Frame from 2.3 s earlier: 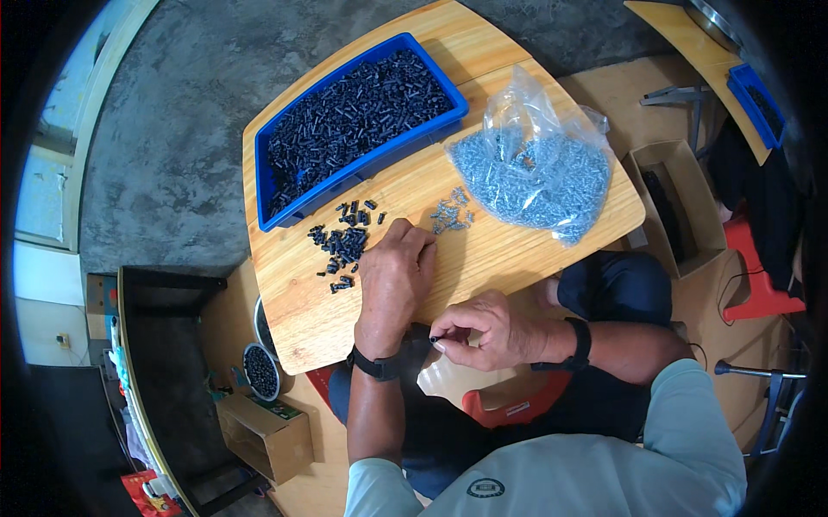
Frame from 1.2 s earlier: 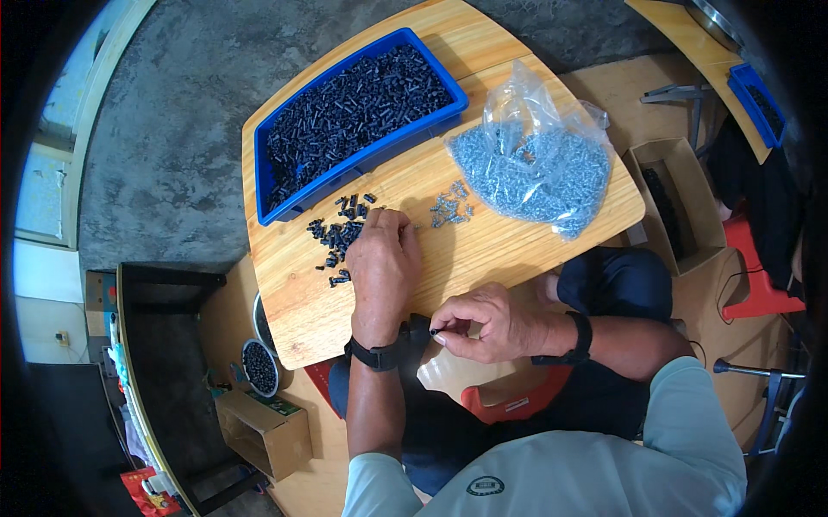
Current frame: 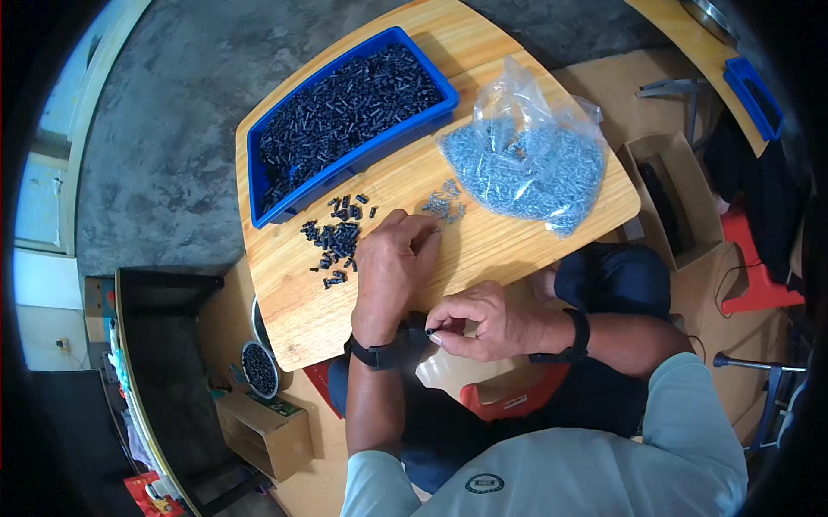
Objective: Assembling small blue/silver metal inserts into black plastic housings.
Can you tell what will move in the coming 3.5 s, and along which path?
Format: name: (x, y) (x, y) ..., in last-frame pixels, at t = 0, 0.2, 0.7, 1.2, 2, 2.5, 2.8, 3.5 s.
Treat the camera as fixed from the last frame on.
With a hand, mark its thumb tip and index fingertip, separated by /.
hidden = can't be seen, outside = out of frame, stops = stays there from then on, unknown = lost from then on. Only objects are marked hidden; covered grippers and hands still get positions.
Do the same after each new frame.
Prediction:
left hand: (432, 235)/(430, 228) (429, 238)/(428, 230) (397, 227)/(397, 220) (420, 235)/(422, 229) (356, 208)/(351, 196) (441, 231)/(438, 218) (441, 229)/(439, 214) (434, 226)/(433, 219)

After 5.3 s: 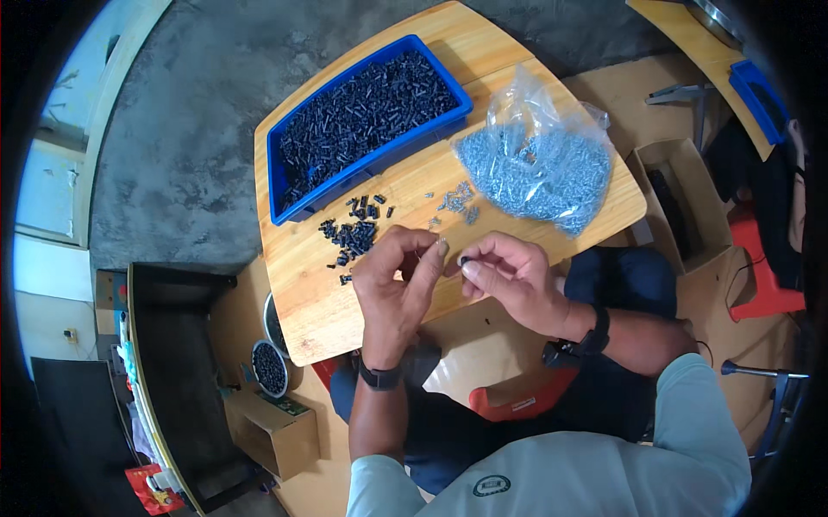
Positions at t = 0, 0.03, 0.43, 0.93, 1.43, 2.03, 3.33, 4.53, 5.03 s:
black plastic housing: (464, 260) (462, 258) (430, 278) (397, 300) (393, 291) (394, 290) hidden (405, 274) (400, 283)
small metal spring: (442, 238) (446, 244) (419, 272) (400, 279) (383, 286) hidden hidden hidden hidden
left hand: (441, 245)/(434, 245) (442, 250)/(435, 250) (415, 277)/(409, 272) (386, 292)/(385, 284) (377, 291)/(373, 288) (383, 290)/(384, 288) (405, 300)/(392, 290) (349, 284)/(341, 278) (349, 286)/(346, 281)
right hand: (468, 276)/(459, 269) (469, 269)/(458, 264) (435, 283)/(424, 273) (408, 304)/(398, 292) (400, 297)/(395, 285) (398, 296)/(395, 286) (399, 290)/(398, 292) (409, 279)/(405, 282) (405, 288)/(400, 289)

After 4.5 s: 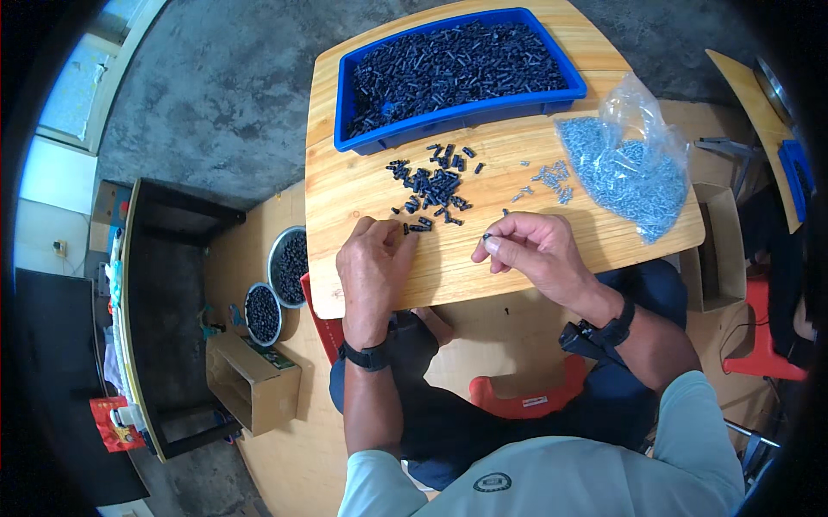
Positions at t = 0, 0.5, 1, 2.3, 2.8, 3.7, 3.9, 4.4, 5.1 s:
black plastic housing: (486, 238) (479, 247) (472, 261) (474, 269) (473, 268) (472, 268) (471, 268) (473, 268) (477, 261)
small black plastic plunger: (405, 229) (417, 231) (465, 260) (464, 265) (464, 265) (463, 267) (461, 268) (465, 268) hidden
left hand: (407, 237)/(399, 229) (413, 238)/(412, 231) (456, 262)/(459, 250) (465, 274)/(463, 258) (463, 274)/(463, 260) (459, 276)/(461, 263) (455, 276)/(459, 264) (454, 273)/(459, 263) (468, 267)/(473, 251)
right hand: (491, 244)/(483, 247) (484, 253)/(475, 253) (479, 270)/(471, 260) (481, 279)/(477, 270) (479, 278)/(473, 272) (480, 278)/(474, 269) (479, 277)/(475, 270) (480, 275)/(476, 266) (482, 269)/(476, 262)

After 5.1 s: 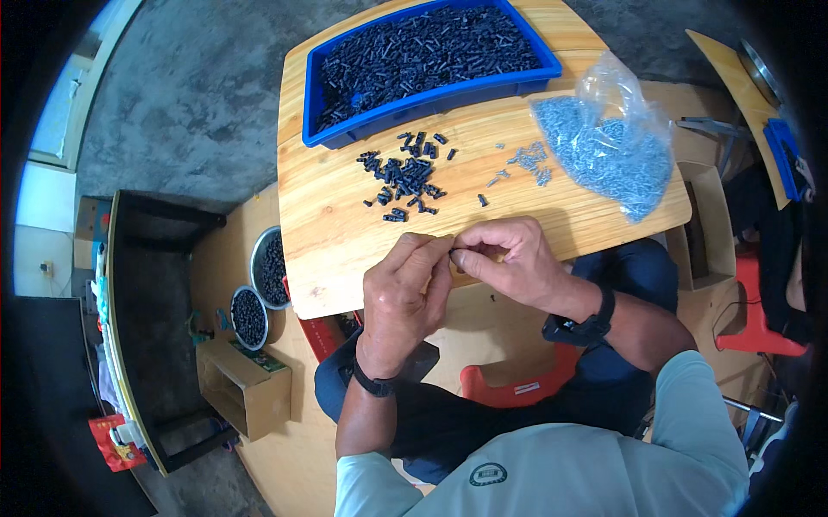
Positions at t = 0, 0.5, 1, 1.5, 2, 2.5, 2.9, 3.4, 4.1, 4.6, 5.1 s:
left hand: (443, 258)/(448, 241) (466, 254)/(454, 222) (463, 250)/(454, 222) (469, 256)/(458, 229) (474, 275)/(463, 245) (478, 271)/(468, 253) (321, 353)/(307, 348) (321, 370)/(310, 363) (341, 432)/(337, 426) (474, 477)/(474, 474) (508, 448)/(513, 444)
right hand: (458, 260)/(452, 252) (463, 243)/(455, 242) (462, 239)/(451, 239) (462, 255)/(448, 263) (460, 274)/(453, 284) (469, 265)/(471, 281) (528, 323)/(504, 318) unknown

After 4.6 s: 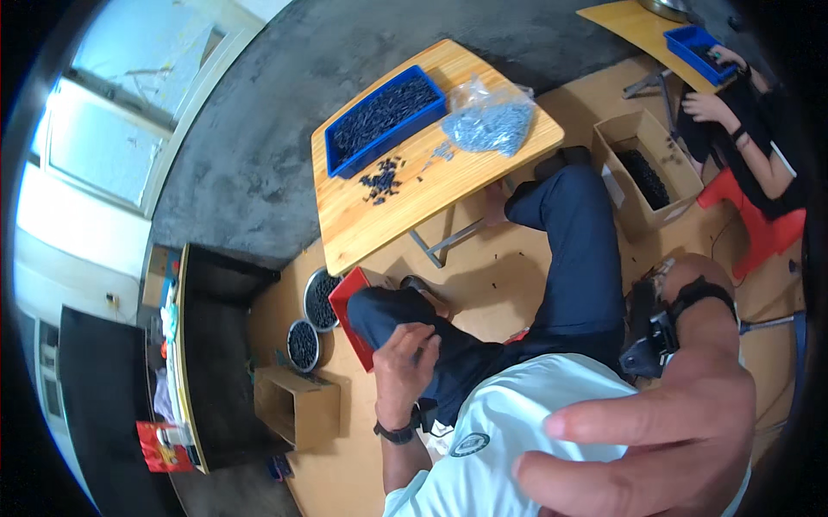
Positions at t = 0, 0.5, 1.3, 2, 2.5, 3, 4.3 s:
black plastic housing: hidden hidden hidden hidden (393, 178) (448, 212) (486, 253)
left hand: (434, 340)/(431, 332) (471, 333)/(471, 325) (386, 180)/(385, 182) (389, 178)/(387, 178) (394, 181)/(392, 181) (449, 215)/(443, 211) (480, 257)/(482, 248)
right hand: outside (450, 356)/(421, 338) (539, 226)/(534, 231) (560, 216)/(557, 227) (558, 218)/(558, 228) (498, 222)/(491, 229) (491, 253)/(487, 261)

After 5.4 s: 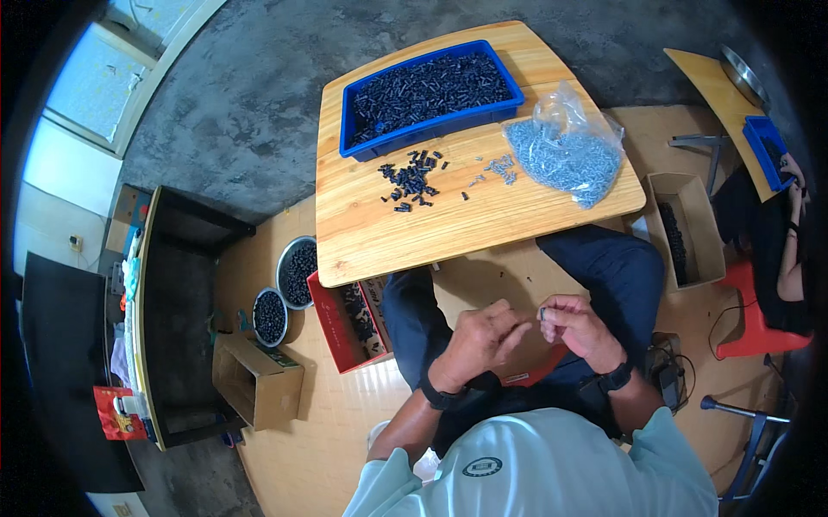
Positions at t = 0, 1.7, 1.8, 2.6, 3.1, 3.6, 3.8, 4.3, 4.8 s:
black plastic housing: (542, 311) (606, 288) (606, 288) (605, 288) (591, 282) (538, 304) (536, 321) (516, 372) (512, 412)
small metal spring: hidden (493, 184) (493, 184) (502, 194) hidden hidden hidden (505, 372) (505, 410)
left hand: (523, 327)/(525, 316) (488, 186)/(486, 179) (486, 185)/(484, 178) (500, 197)/(498, 189) (503, 212)/(503, 209) (535, 310)/(533, 306) (528, 326)/(528, 322) (504, 378)/(503, 373) (505, 416)/(505, 411)
right hand: (548, 314)/(542, 318) (611, 290)/(603, 295) (611, 290)/(602, 295) (611, 290)/(601, 295) (596, 284)/(586, 287) (547, 305)/(535, 304) (542, 321)/(531, 320) (521, 379)/(515, 369) (517, 420)/(516, 410)

